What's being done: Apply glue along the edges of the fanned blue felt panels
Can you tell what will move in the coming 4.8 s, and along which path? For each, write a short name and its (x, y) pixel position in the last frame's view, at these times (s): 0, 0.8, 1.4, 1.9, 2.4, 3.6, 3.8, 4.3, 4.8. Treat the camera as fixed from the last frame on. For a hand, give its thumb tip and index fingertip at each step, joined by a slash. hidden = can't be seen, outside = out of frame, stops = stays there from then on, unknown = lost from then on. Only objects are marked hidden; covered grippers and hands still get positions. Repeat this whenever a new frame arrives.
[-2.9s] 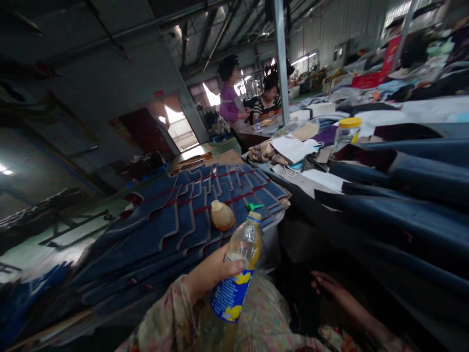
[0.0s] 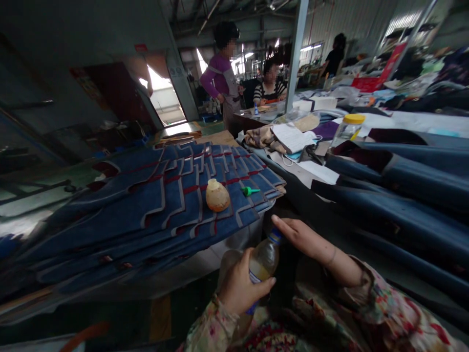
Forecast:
clear plastic bottle with blue label: (259, 271) (259, 267) (253, 259) (339, 109) (336, 142) stops
blue bottle cap: (276, 233) (273, 234) (256, 224) (386, 29) (356, 98) stops
right hand: (272, 219)/(275, 238) (267, 237)/(275, 240) (252, 240)/(249, 221) (367, 41)/(383, 30) (331, 110)/(346, 93) (218, 196)/(218, 193) (219, 200)/(222, 197) (209, 200)/(218, 192) (218, 199)/(220, 193)

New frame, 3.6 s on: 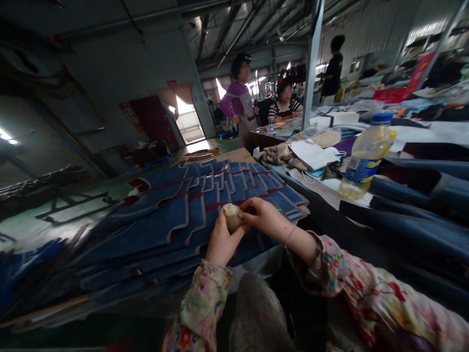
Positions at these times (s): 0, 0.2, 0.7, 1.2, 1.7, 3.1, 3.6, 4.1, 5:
small yellowish glue squeeze bottle: (233, 218) (234, 218) (238, 218) (242, 219) (242, 221) (263, 245) (263, 246) (263, 251) (264, 255)
left hand: (244, 224)/(230, 205) (244, 224)/(232, 206) (251, 227)/(237, 209) (253, 224)/(241, 210) (253, 228)/(239, 207) (275, 248)/(257, 222) (273, 247)/(259, 222) (269, 250)/(259, 226) (272, 259)/(258, 229)
right hand: (241, 215)/(240, 212) (242, 219)/(244, 216) (232, 219)/(241, 211) (241, 218)/(243, 212) (247, 222)/(243, 211) (278, 229)/(277, 233) (274, 231)/(273, 234) (275, 231)/(269, 234) (276, 238)/(274, 240)

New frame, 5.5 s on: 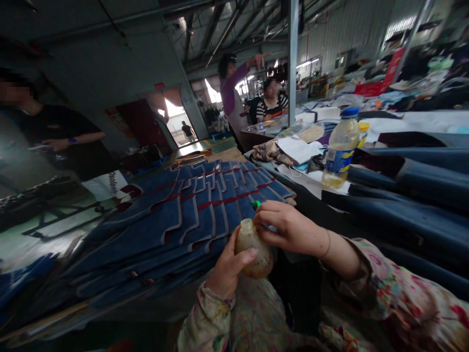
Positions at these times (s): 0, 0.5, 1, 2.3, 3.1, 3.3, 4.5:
small yellowish glue squeeze bottle: (254, 248) (253, 249) (246, 241) (246, 252) (245, 242) (243, 242) (249, 248)
left hand: (255, 248)/(251, 223) (254, 249)/(249, 226) (257, 248)/(242, 223) (260, 266)/(248, 234) (256, 249)/(240, 227) (255, 250)/(240, 227) (261, 252)/(244, 233)
right hand: (260, 230)/(257, 232) (258, 228)/(255, 231) (252, 233)/(251, 229) (253, 264)/(240, 254) (252, 250)/(252, 244) (249, 253)/(240, 233) (261, 250)/(256, 254)

